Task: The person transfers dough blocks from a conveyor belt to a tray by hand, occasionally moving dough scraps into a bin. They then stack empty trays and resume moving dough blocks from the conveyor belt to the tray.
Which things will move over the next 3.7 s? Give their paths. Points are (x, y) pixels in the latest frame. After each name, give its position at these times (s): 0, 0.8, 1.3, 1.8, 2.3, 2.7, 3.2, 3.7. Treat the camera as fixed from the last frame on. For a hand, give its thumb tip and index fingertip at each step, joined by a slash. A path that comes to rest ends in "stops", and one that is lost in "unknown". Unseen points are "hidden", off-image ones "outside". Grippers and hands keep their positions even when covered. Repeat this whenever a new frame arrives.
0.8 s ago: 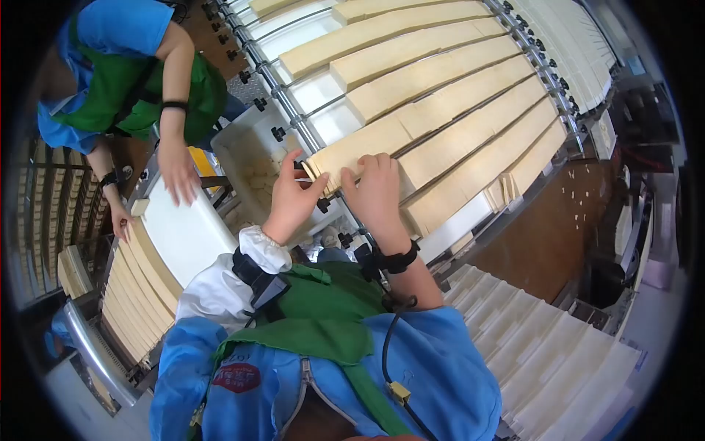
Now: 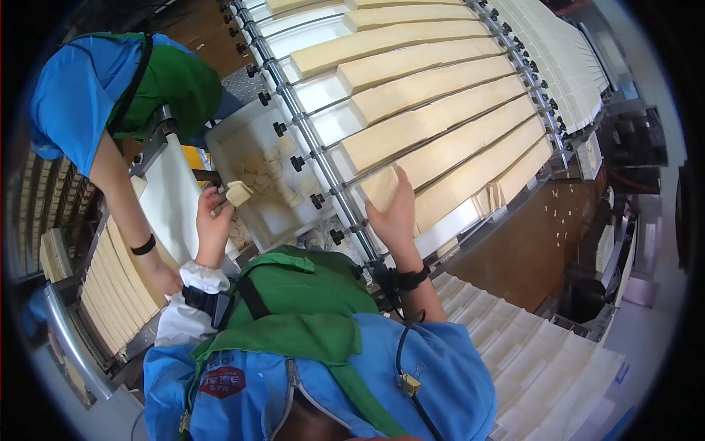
long pale dough block: (131, 266) (131, 266) (128, 265) (129, 261) (165, 240) (299, 269) (427, 261) (449, 242)
left hand: (230, 208)/(217, 189) (189, 281)/(178, 268) (166, 302)/(152, 296) (158, 296)/(151, 286) (172, 281)/(153, 261) (251, 303)/(249, 261) (390, 312)/(386, 276) (416, 277)/(405, 249)
right hand: (370, 201)/(401, 167) (246, 201)/(245, 173) (117, 241)/(109, 222) (115, 232)/(112, 211) (183, 225)/(173, 198) (361, 258)/(359, 227) (460, 207)/(472, 196) (487, 186)/(503, 190)

